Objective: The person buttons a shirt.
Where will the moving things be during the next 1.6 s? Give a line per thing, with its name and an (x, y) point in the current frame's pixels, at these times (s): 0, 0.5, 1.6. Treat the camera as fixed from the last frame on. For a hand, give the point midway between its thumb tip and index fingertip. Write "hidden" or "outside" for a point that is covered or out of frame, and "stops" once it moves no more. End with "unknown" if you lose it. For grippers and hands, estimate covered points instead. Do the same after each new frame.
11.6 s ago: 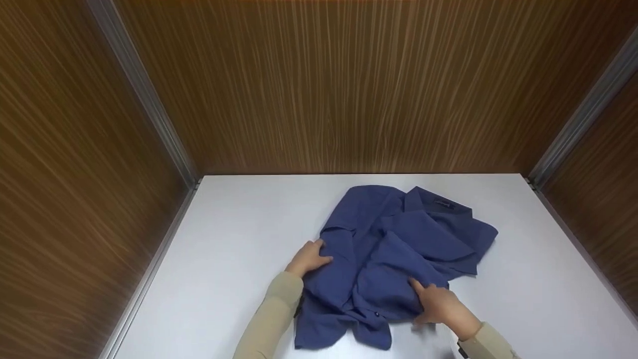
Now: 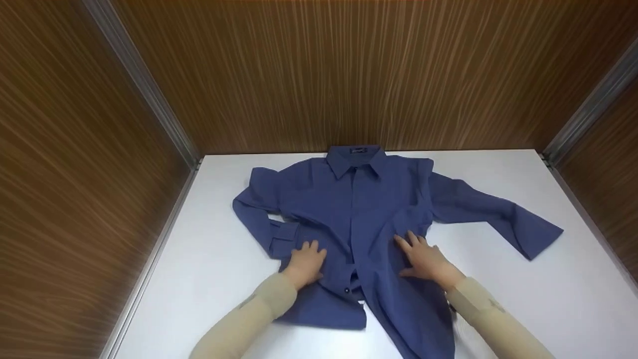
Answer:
left hand: (327, 262) (292, 290) (298, 302)
right hand: (404, 252) (434, 280) (435, 293)

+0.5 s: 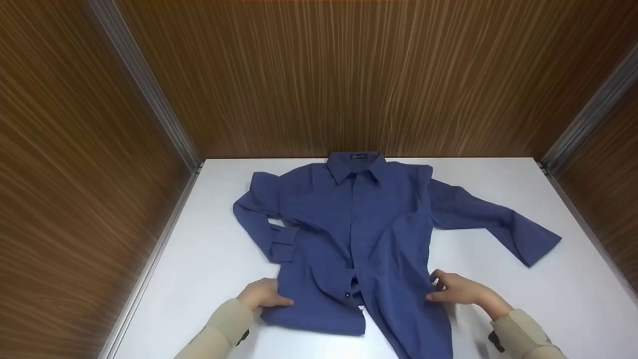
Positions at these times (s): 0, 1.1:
left hand: (292, 294) (297, 307)
right hand: (434, 285) (434, 299)

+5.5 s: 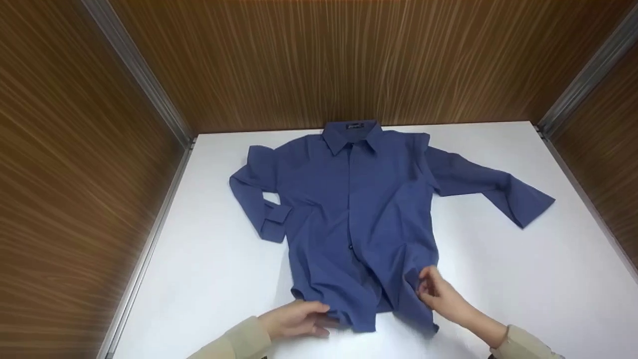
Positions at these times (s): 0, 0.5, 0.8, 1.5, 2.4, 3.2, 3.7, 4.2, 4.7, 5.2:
left hand: (335, 313) (350, 335) (358, 315) (362, 321) (296, 265) (304, 286) (283, 300) unknown

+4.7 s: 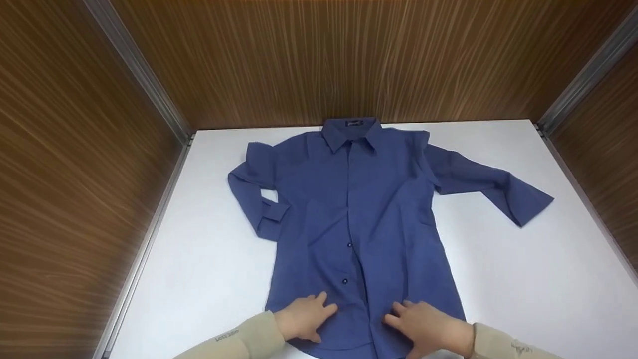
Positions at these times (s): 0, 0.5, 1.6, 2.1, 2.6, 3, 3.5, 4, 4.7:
left hand: (332, 325) (321, 329) (325, 291) (328, 315) (342, 325) (312, 316) (280, 310) (272, 306) (270, 300)
right hand: (400, 339) (415, 289) (423, 272) (420, 305) unknown

